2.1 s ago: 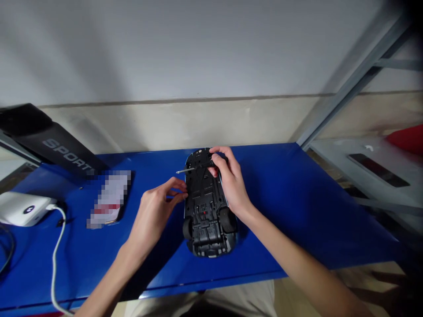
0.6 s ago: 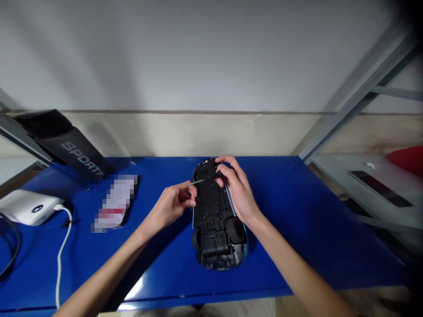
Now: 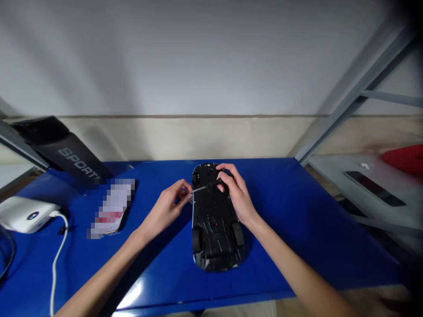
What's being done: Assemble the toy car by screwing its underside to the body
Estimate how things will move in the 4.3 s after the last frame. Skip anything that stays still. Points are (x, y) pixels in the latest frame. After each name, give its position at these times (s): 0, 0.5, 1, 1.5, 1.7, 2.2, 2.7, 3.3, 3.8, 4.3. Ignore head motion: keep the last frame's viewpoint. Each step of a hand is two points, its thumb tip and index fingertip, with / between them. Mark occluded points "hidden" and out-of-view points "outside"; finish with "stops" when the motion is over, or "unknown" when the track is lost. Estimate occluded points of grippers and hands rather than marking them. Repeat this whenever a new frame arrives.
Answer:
black-handled screwdriver: (209, 185) (214, 182) (212, 185) (215, 183) (217, 181) (217, 182) (216, 182) (215, 185) (215, 183) (239, 181)
left hand: (192, 195)/(193, 197) (195, 205)/(198, 204) (195, 200)/(200, 201) (186, 203)/(200, 201) (182, 199)/(194, 196) (195, 205)/(198, 203) (196, 202)/(198, 200) (193, 201)/(195, 198) (186, 191)/(188, 191) (192, 185)/(193, 180)
right hand: (222, 173)/(219, 171) (226, 172)/(223, 171) (225, 173)/(221, 172) (227, 172)/(223, 171) (229, 172)/(225, 171) (227, 173)/(224, 172) (226, 173)/(222, 172) (225, 174)/(222, 173) (227, 173)/(223, 173) (241, 165)/(241, 177)

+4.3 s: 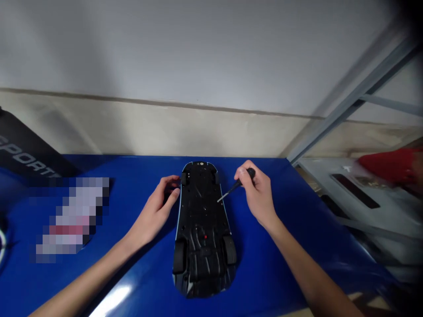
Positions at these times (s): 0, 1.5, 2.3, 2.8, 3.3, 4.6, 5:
black-handled screwdriver: (237, 186) (236, 193) (228, 187) (226, 186) (226, 185) (228, 188) (227, 189)
left hand: (179, 189)/(181, 181) (184, 196)/(181, 172) stops
right hand: (239, 167)/(238, 180) (233, 182)/(238, 191) (224, 181)/(221, 174) (226, 173)/(225, 178) (220, 178)/(218, 180) (226, 175)/(222, 176) (223, 180)/(220, 183)

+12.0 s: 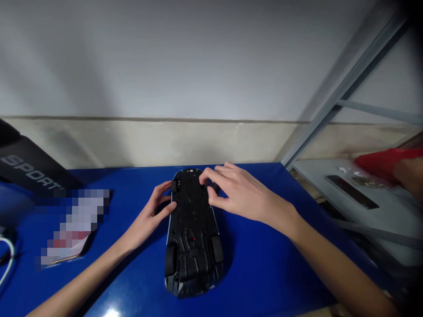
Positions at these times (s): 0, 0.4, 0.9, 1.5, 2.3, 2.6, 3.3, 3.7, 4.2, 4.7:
black-handled screwdriver: (215, 191) (216, 191) (215, 192) (213, 190) (219, 191) (222, 192) (222, 192) (225, 191) (228, 179) (230, 178)
left hand: (175, 200)/(174, 182) (175, 201)/(173, 182) (174, 201)/(173, 182) (175, 201)/(174, 183) (175, 201)/(174, 184) (175, 202)/(175, 184) (175, 202)/(175, 184) (174, 202)/(174, 184) (188, 211)/(193, 198) (213, 214)/(213, 211)
right hand: (212, 187)/(204, 185) (212, 184)/(208, 184) (212, 185)/(207, 184) (211, 187)/(206, 182) (216, 187)/(213, 183) (219, 187)/(215, 182) (221, 188)/(216, 182) (223, 185)/(221, 181) (240, 166)/(235, 170) (242, 166)/(237, 171)

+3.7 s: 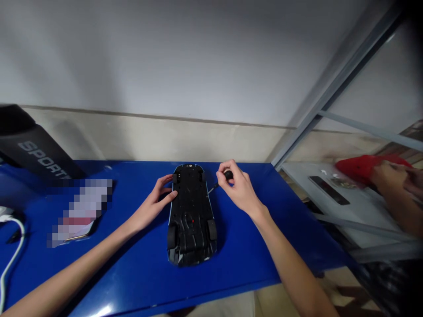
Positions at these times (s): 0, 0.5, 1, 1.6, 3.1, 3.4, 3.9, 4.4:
black-handled screwdriver: (221, 181) (223, 172) (225, 171) (230, 169) stops
left hand: (176, 191)/(175, 176) (189, 196)/(193, 187) (210, 201)/(210, 199) (210, 198)/(208, 200) (213, 199)/(208, 202) (216, 201)/(213, 203) (211, 197)/(208, 198) (211, 197)/(208, 199)
right hand: (219, 175)/(218, 172) (234, 161)/(230, 165) (236, 161)/(231, 166) (240, 161)/(236, 165) stops

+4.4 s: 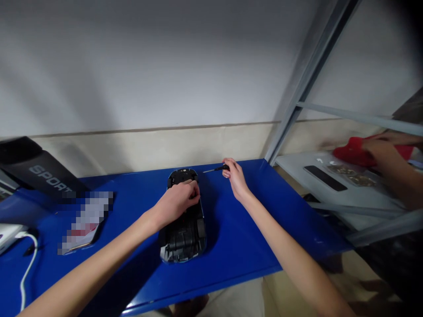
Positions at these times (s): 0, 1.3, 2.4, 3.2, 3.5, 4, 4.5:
black-handled screwdriver: (219, 169) (219, 168) (230, 161) (233, 160) stops
left hand: (199, 197)/(198, 199) (202, 192)/(200, 194) (209, 205)/(210, 206) (207, 218)/(211, 209) (207, 222)/(212, 215) (212, 221)/(215, 219) (217, 221)/(218, 222)
right hand: (225, 160)/(224, 163) (227, 159)/(226, 163) (238, 156)/(237, 158) (241, 156)/(240, 159) stops

